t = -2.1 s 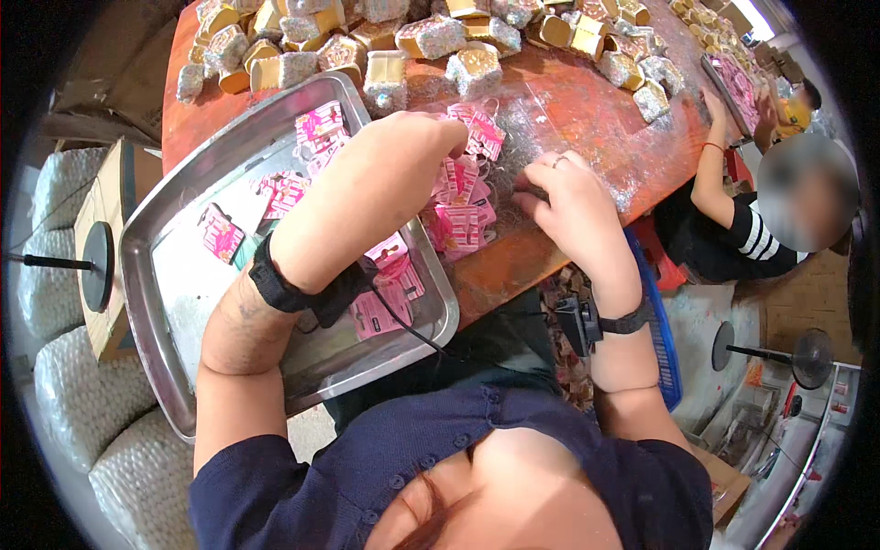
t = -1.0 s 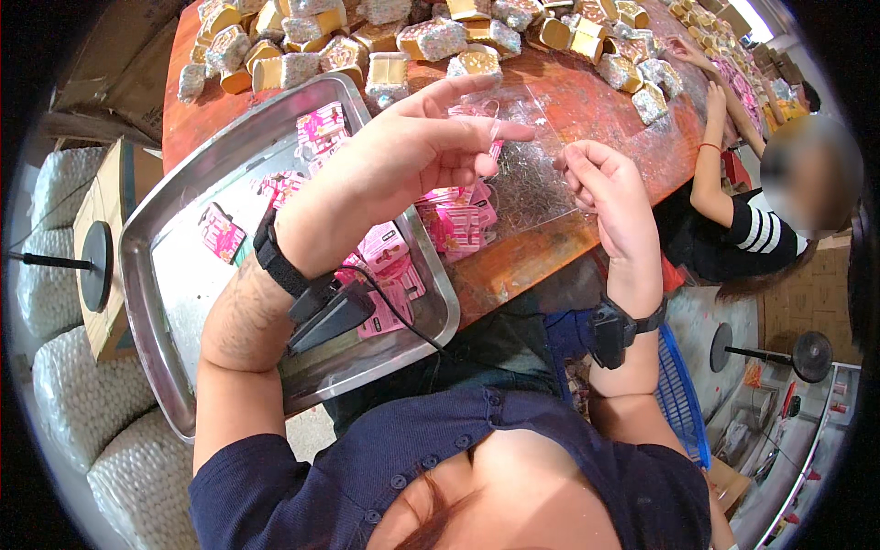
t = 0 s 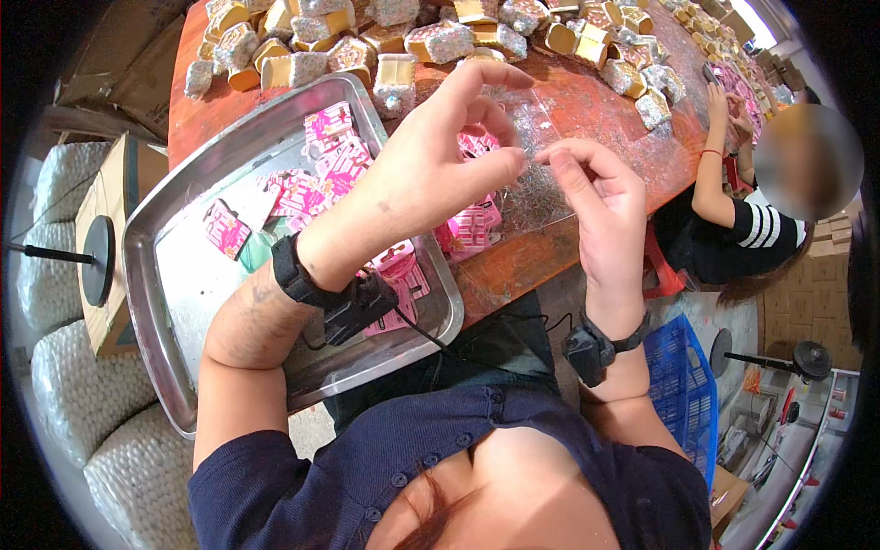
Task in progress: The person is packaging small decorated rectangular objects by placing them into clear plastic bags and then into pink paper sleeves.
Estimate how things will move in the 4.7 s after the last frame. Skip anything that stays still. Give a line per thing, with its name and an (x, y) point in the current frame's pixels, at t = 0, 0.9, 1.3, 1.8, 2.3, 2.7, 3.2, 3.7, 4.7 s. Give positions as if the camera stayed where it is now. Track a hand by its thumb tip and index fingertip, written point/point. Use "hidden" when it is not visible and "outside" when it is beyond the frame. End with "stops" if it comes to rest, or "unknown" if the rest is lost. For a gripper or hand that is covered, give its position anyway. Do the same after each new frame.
glittery gingerbread house ornament: (395, 85) (395, 85) (395, 85) (393, 79) (530, 11) (584, 76) (597, 107) (606, 115) (620, 138)
pink paper tag: (476, 142) (500, 211) (526, 232) (505, 194) (479, 151) (505, 209) (513, 243) (503, 266) hidden
left hand: (524, 161)/(523, 91) (543, 176)/(541, 173) (548, 172)/(553, 181) (576, 213)/(571, 215) (515, 89)/(514, 109) (542, 132)/(539, 152) (559, 188)/(553, 191) (564, 184)/(558, 183) (561, 184)/(536, 143)
right hand: (556, 151)/(541, 149) (562, 190)/(558, 154) (558, 164)/(569, 163) (392, 97)/(379, 49) (583, 33)/(582, 10) (568, 163)/(618, 90) (559, 168)/(609, 123) (649, 179)/(651, 131) (598, 188)/(654, 160)

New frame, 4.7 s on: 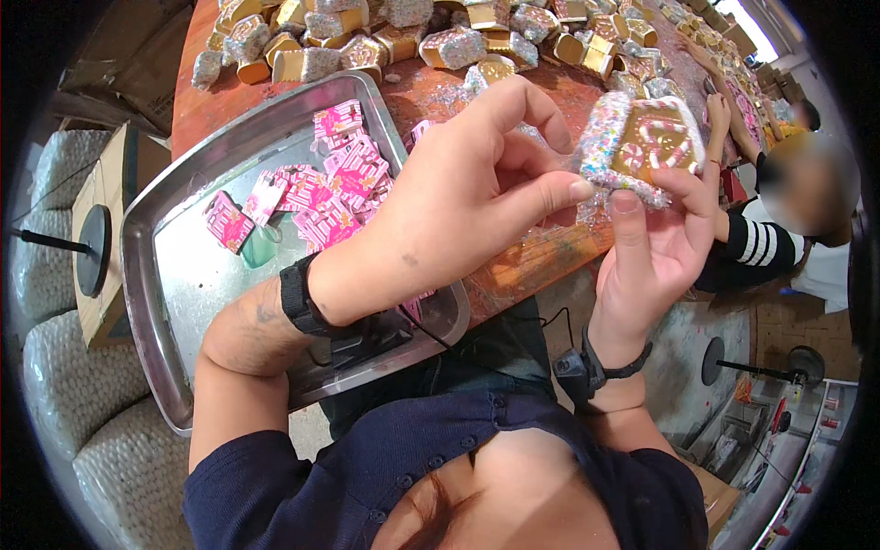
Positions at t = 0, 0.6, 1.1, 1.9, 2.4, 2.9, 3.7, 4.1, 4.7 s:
glittery gingerbread house ornament: (641, 147) (625, 149) (606, 134) stops
pink paper tag: hidden (601, 168) hidden hidden hidden (579, 169) stops
pink paper tag: hidden (495, 144) (495, 144) (488, 158) (481, 146) (511, 154) (523, 181) (517, 212) (520, 248)
left hand: (576, 190)/(553, 149) (487, 131)/(461, 109) (462, 149)/(481, 118) (511, 111)/(506, 83) (511, 109)/(506, 83) (519, 122)/(516, 95) (551, 153)/(551, 143) (552, 163)/(553, 163) (565, 202)/(568, 212)
right hand: (609, 195)/(662, 170) (623, 148)/(632, 143) (541, 184)/(545, 172) (557, 162)/(557, 160) (575, 174)/(573, 173) (578, 150)/(590, 131) (547, 184)/(579, 156) (556, 194)/(576, 137) (584, 192)/(591, 191)

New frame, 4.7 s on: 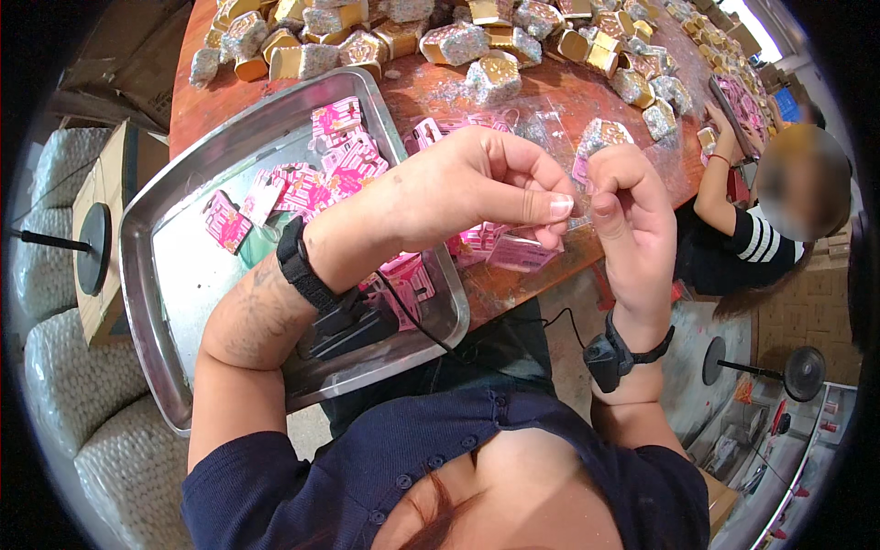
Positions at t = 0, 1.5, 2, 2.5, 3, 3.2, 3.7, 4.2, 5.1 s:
glittery gingerbread house ornament: (494, 77) (596, 98) (647, 149) (667, 179) (664, 183) (662, 184) (657, 179) (617, 140) (599, 153)
pink paper tag: (520, 253) hidden hidden hidden hidden hidden (510, 246) (578, 226) hidden
left hand: (567, 206)/(570, 216) (527, 91)/(525, 75) (545, 129)/(561, 108) (563, 143)/(572, 129) (562, 154)/(572, 134) (565, 153)/(570, 130) (570, 173)/(559, 146) (561, 184)/(549, 56) (496, 178)/(500, 160)
right hand: (587, 196)/(594, 195) (654, 118)/(600, 67) (651, 206)/(698, 118) (645, 247)/(742, 169) (645, 246)/(736, 173) (630, 252)/(742, 186) (617, 245)/(746, 168) (632, 175)/(667, 97) (549, 198)/(550, 183)

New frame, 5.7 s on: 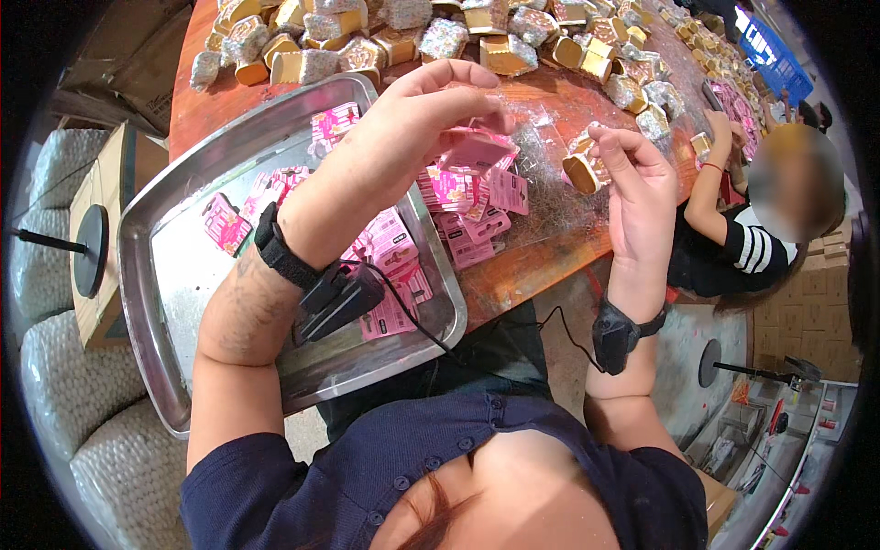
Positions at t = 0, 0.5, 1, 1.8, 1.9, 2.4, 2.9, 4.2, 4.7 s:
pink paper tag: (474, 148) (491, 205) (477, 192) (498, 196) (502, 200) (505, 213) (504, 191) hidden (484, 210)
left hand: (490, 100)/(499, 95) (538, 168)/(543, 115) (540, 140)/(541, 113) (527, 174)/(571, 104) (525, 185)/(571, 113) (549, 202)/(579, 104) (546, 128)/(554, 66) (536, 277)/(602, 149) (559, 171)/(567, 154)
right hand: (603, 140)/(594, 134) (558, 156)/(566, 146) (571, 150)/(585, 156) (535, 197)/(550, 189) (526, 215)/(541, 202) (525, 235)/(529, 227) (552, 192)/(577, 183) (554, 219)/(566, 205) (540, 209)/(573, 174)

